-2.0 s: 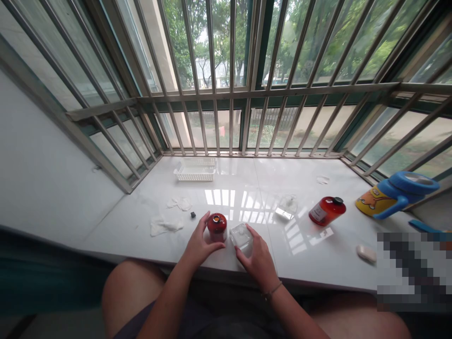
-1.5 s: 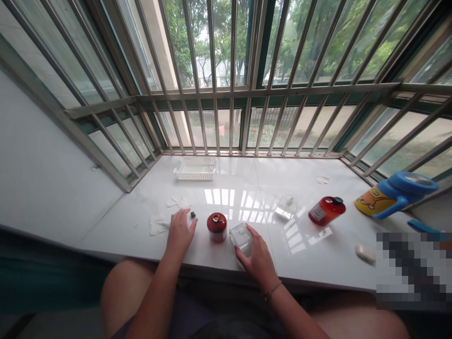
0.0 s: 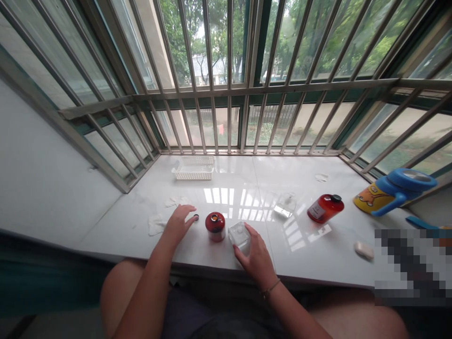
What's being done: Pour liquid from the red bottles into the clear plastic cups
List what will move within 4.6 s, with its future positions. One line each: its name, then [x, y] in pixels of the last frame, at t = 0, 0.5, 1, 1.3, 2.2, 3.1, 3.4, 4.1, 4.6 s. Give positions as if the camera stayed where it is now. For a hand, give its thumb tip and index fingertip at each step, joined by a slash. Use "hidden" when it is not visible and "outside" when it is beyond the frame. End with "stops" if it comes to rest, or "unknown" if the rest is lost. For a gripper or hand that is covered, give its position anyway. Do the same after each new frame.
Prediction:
red bottle: [215, 226] [217, 225] [215, 229] [216, 227] [229, 239] [237, 245] stops
clear square bottle: [239, 235] [239, 234] [240, 235] [245, 239] [261, 246] [262, 243] [261, 243] stops
left hand: [198, 216]/[197, 212] [227, 233]/[218, 211] [219, 236]/[217, 215] [229, 237]/[213, 213] [231, 252]/[233, 224] [241, 261]/[244, 231] [239, 261]/[243, 230] stops
right hand: [237, 245]/[245, 225] [235, 245]/[246, 223] [233, 245]/[246, 223] [239, 248]/[248, 228] [255, 255]/[265, 233] [258, 255]/[257, 225] [258, 254]/[253, 223] [258, 251]/[248, 221] [258, 250]/[248, 220]

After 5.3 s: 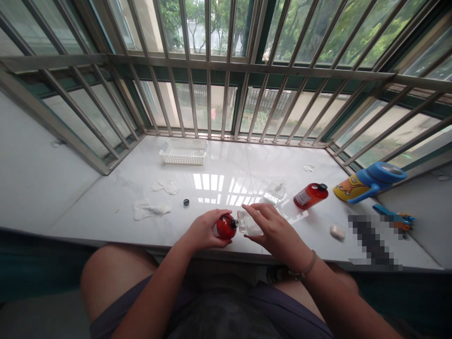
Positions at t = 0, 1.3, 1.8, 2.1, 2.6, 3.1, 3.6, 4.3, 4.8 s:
clear square bottle: [250, 223] [250, 220] [250, 219] [250, 218] [250, 218] [250, 217] [250, 216] stops
right hand: [249, 232]/[242, 206] [253, 228]/[242, 205] [255, 225]/[242, 204] [257, 225]/[242, 204] [257, 223]/[242, 204] [259, 222]/[241, 204] [257, 219]/[241, 204] stops

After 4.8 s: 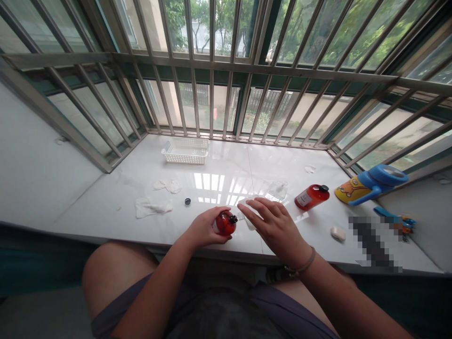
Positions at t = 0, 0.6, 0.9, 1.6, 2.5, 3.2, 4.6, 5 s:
clear square bottle: [249, 214] [248, 212] [247, 210] [246, 206] [244, 205] [244, 203] [235, 202] [233, 202]
right hand: [257, 217]/[240, 207] [255, 217]/[238, 208] [253, 218]/[237, 209] [253, 215]/[237, 209] [253, 215]/[236, 211] [251, 214]/[234, 211] [242, 216]/[225, 214] [241, 216]/[222, 215]

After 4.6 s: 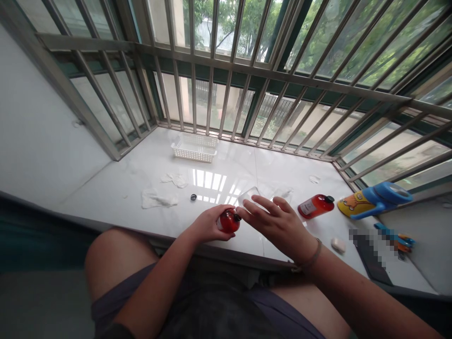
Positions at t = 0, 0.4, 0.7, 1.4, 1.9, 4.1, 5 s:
red bottle: [229, 220] [228, 220] [228, 220] [225, 195] [237, 192] stops
clear square bottle: [249, 202] [247, 201] [246, 203] [272, 214] [278, 222] stops
small white tissue: [179, 180] [179, 180] [179, 180] [179, 180] [179, 180] [218, 178] [217, 223]
left hand: [232, 237]/[235, 209] [231, 237]/[233, 208] [232, 236]/[233, 207] [236, 205]/[225, 186] [231, 201]/[223, 180] [213, 190]/[220, 187] [203, 230]/[219, 224]
right hand: [255, 216]/[238, 212] [253, 216]/[235, 212] [254, 214]/[237, 209] [263, 222]/[279, 209] [272, 224]/[287, 213] stops

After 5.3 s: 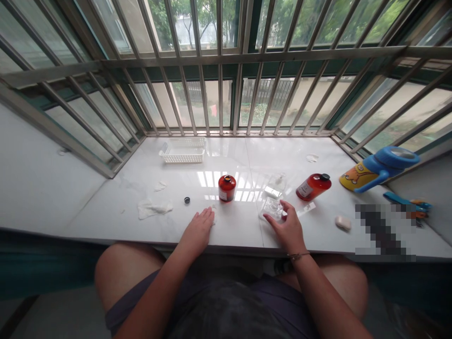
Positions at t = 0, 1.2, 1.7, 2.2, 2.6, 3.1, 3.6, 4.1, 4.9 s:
small black bottle cap: [187, 200] [187, 200] [187, 200] [187, 200] [187, 200] [187, 200] [187, 200] [202, 205] [233, 215]
small white tissue: [212, 215] [227, 224] [234, 225] [245, 231] [247, 237] [223, 224] [173, 189] stops
left hand: [207, 225]/[215, 215] [214, 239]/[232, 225] [222, 242]/[238, 227] [233, 248]/[249, 234] [241, 249]/[253, 240] [218, 223]/[222, 221] [180, 187]/[177, 182] [204, 195]/[201, 185] [232, 220]/[237, 209]
right hand: [266, 214]/[281, 201] [266, 214]/[280, 201] [266, 214]/[280, 200] [266, 214]/[280, 200] [266, 214]/[280, 200] [266, 215]/[280, 201] [266, 215]/[280, 201] [265, 216]/[278, 201] [261, 220]/[271, 203]

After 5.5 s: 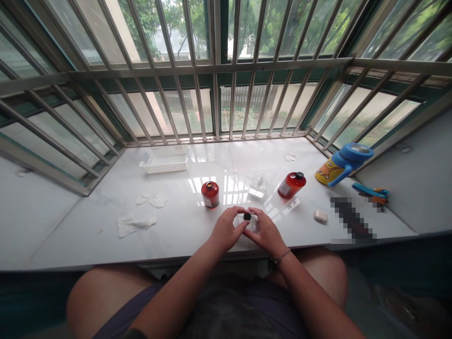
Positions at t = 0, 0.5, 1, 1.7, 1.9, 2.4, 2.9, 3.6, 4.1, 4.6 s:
small black bottle cap: [247, 217] [229, 197] [208, 185] stops
left hand: [247, 222]/[248, 214] [229, 203]/[227, 195] [210, 187]/[210, 184] [215, 191]/[206, 185] [215, 191]/[208, 182] [215, 191]/[206, 183] [214, 191]/[204, 182] [214, 188]/[206, 183] [211, 189]/[208, 180] [212, 189]/[210, 181]

